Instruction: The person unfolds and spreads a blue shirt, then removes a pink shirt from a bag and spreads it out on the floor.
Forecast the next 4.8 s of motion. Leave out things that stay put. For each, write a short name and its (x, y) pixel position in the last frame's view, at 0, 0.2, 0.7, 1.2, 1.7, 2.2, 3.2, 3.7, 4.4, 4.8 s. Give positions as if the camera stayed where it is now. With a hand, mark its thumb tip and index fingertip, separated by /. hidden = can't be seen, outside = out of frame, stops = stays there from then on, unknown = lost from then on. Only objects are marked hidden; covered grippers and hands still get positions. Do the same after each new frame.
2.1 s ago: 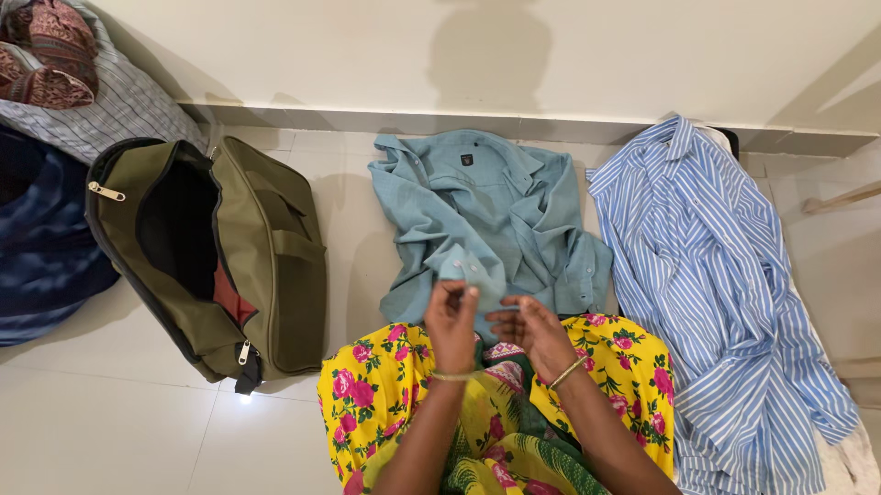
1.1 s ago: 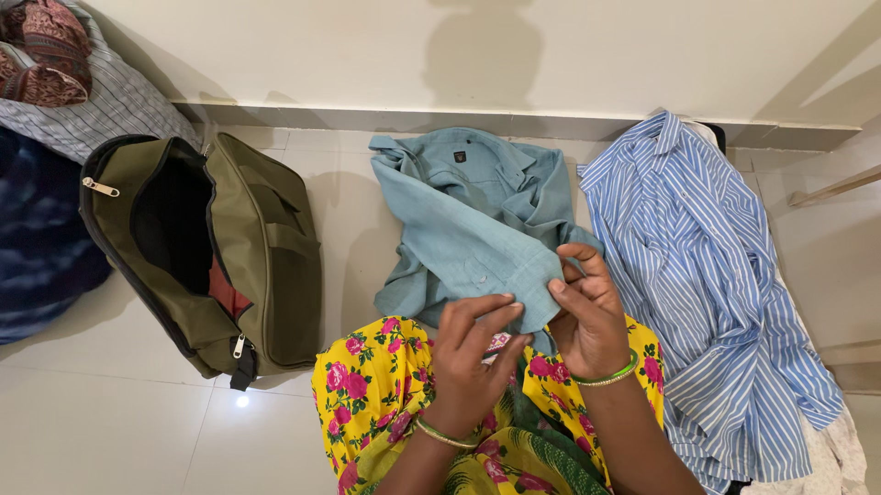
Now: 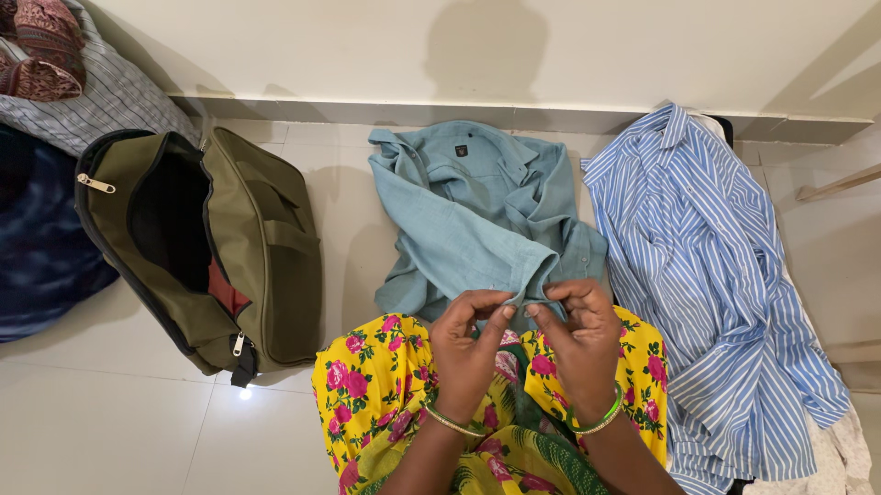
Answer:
plain light blue shirt: (485, 220) (485, 220) (485, 221) (485, 218) (487, 217) (483, 216) (469, 220) (470, 233) (490, 228) (502, 257)
left hand: (510, 308)/(507, 296) (507, 308)/(504, 294) (505, 311)/(503, 299) (504, 308)/(498, 300) (440, 266)/(434, 262) (389, 234)/(380, 229) (444, 252)/(442, 231) (409, 256)/(407, 239) (316, 233)/(305, 196) (263, 335)/(258, 292)
right hand: (532, 310)/(551, 294) (534, 307)/(557, 296) (532, 309)/(555, 297) (528, 310)/(549, 296) (554, 280)/(571, 262) (553, 254)/(557, 243) (527, 268)/(524, 246) (537, 267)/(535, 239) (668, 224)/(679, 195) (716, 272)/(734, 250)

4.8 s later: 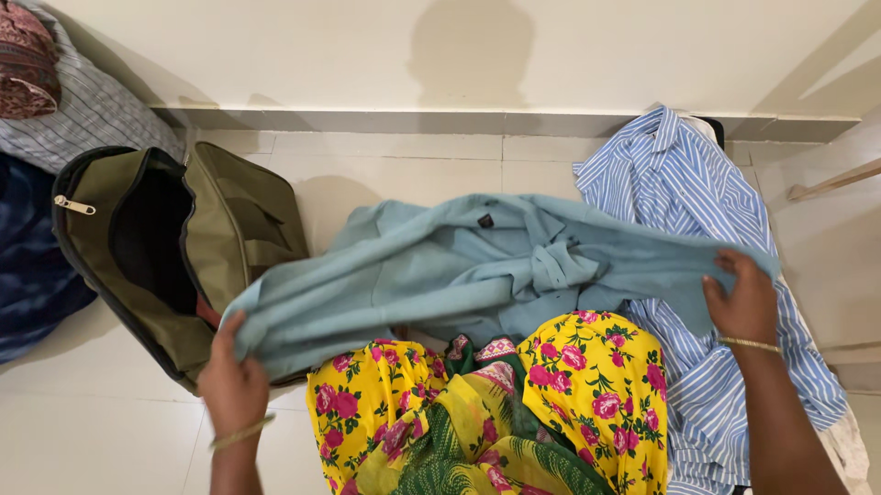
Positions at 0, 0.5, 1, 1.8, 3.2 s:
plain light blue shirt: (489, 272) (487, 276) (482, 278) (485, 289) (492, 291)
left hand: (242, 360)/(236, 315) (335, 291)/(328, 269) (432, 258)/(430, 241) (444, 275)/(439, 268) (463, 268)/(457, 265)
right hand: (705, 280)/(724, 258) (602, 285)/(602, 267) (528, 305)/(531, 274) (526, 310)/(529, 282) (518, 326)/(517, 297)

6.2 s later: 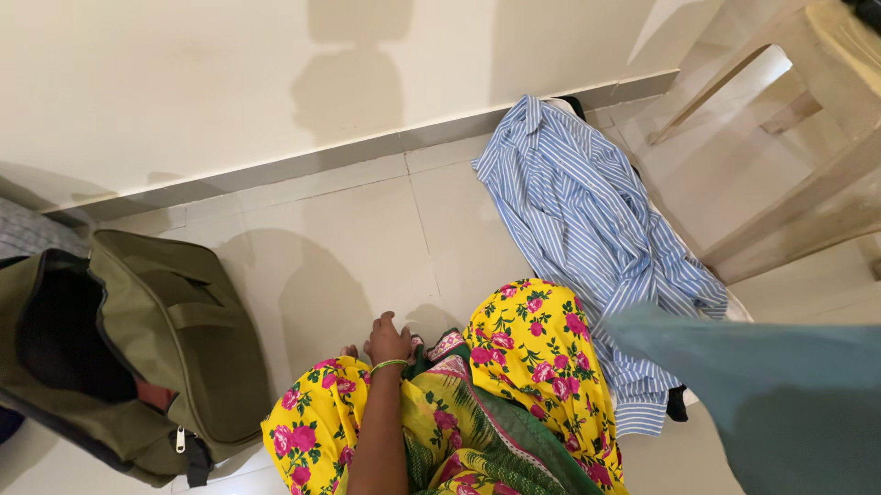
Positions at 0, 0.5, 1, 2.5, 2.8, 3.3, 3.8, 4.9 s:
plain light blue shirt: hidden hidden (646, 211) (582, 237) stops
pink shirt: (154, 396) (154, 396) (154, 396) (154, 396) (154, 396) (154, 396) (146, 360) (157, 357)
olive green duffel bag: (127, 355) (127, 355) (127, 355) (127, 355) (101, 363) (97, 357) (78, 364) (78, 364)
left hand: (407, 328)/(391, 314) (406, 330)/(392, 316) (398, 342)/(387, 328) (173, 339)/(104, 338) (252, 336)/(187, 308) (157, 341)/(152, 343) (201, 366)/(190, 367) (220, 372)/(204, 356)

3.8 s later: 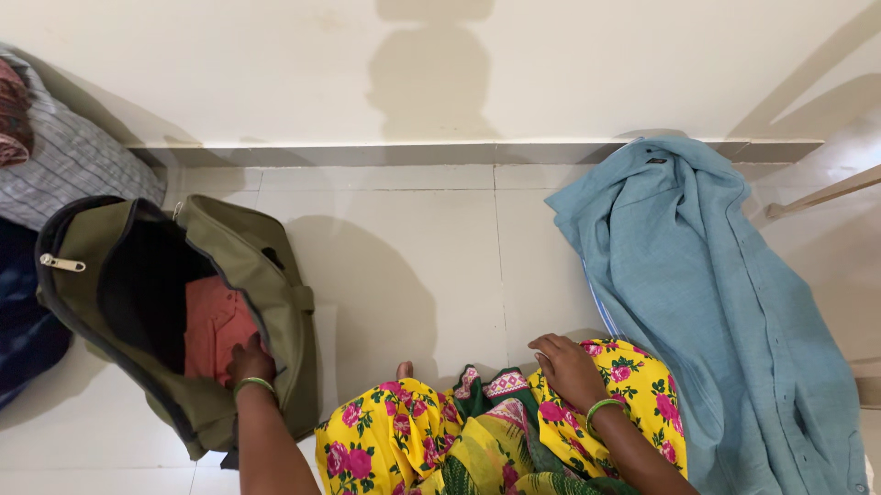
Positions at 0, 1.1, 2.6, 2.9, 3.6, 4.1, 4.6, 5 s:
pink shirt: (218, 327) (225, 324) (153, 282) (119, 274) (199, 240) (325, 305) (306, 303) (310, 255)
left hand: (261, 341)/(249, 338) (276, 349)/(262, 328) (96, 267)/(105, 257) (40, 256)/(61, 237) (138, 243)/(179, 220) (423, 306)/(440, 313) (443, 341)/(444, 317) (426, 373)/(389, 346)
right hand: (540, 357)/(533, 347) (539, 359)/(535, 351) (536, 359)/(531, 350) (537, 359)/(532, 350) (528, 360)/(522, 346) (417, 349)/(410, 323) (392, 307)/(355, 289) (378, 239)/(343, 213)

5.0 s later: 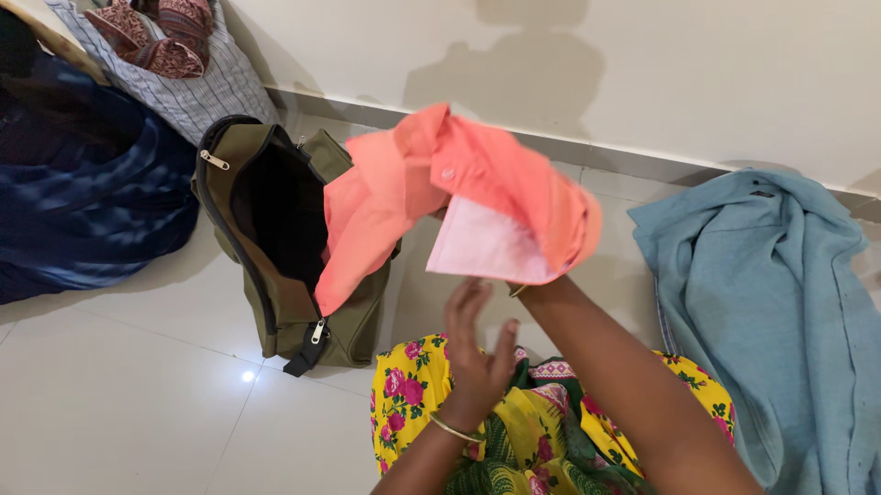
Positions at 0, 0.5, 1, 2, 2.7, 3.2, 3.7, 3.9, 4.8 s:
pink shirt: (440, 186) (501, 114) (482, 136) (580, 137) (623, 173) (594, 165) (550, 265) stops
left hand: (507, 319)/(481, 285) (369, 278)/(306, 267) (370, 292)/(360, 246) (448, 282)/(403, 258) (477, 285)/(477, 259) (526, 332)/(517, 301) (520, 334)/(513, 318) (506, 320)/(497, 309) (497, 341)/(488, 325)
right hand: (497, 187)/(468, 161) (589, 86)/(554, 66) (746, 25)/(709, 11) outside/(830, 0) outside (743, 50)/(729, 40) (602, 284)/(625, 273) (579, 325)/(598, 308) (567, 353)/(572, 331)

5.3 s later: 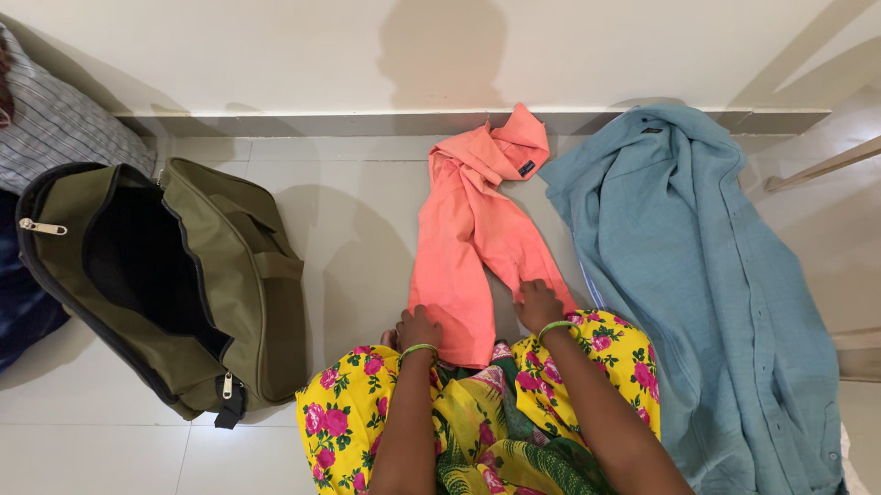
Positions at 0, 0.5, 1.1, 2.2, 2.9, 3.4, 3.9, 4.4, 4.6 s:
left hand: (438, 326)/(422, 309) (428, 321)/(413, 305) (436, 311)/(426, 301) (447, 320)/(423, 301) (457, 324)/(445, 323) (473, 324)/(468, 332) (433, 295)/(417, 311) (393, 289)/(386, 295) (370, 294)/(361, 291)
right hand: (513, 305)/(521, 289) (498, 337)/(482, 309) (488, 315)/(488, 299) (547, 275)/(546, 276) (546, 279)/(546, 281) (523, 291)/(525, 293) (548, 277)/(549, 282) (558, 283)/(559, 276) (555, 284)/(561, 273)

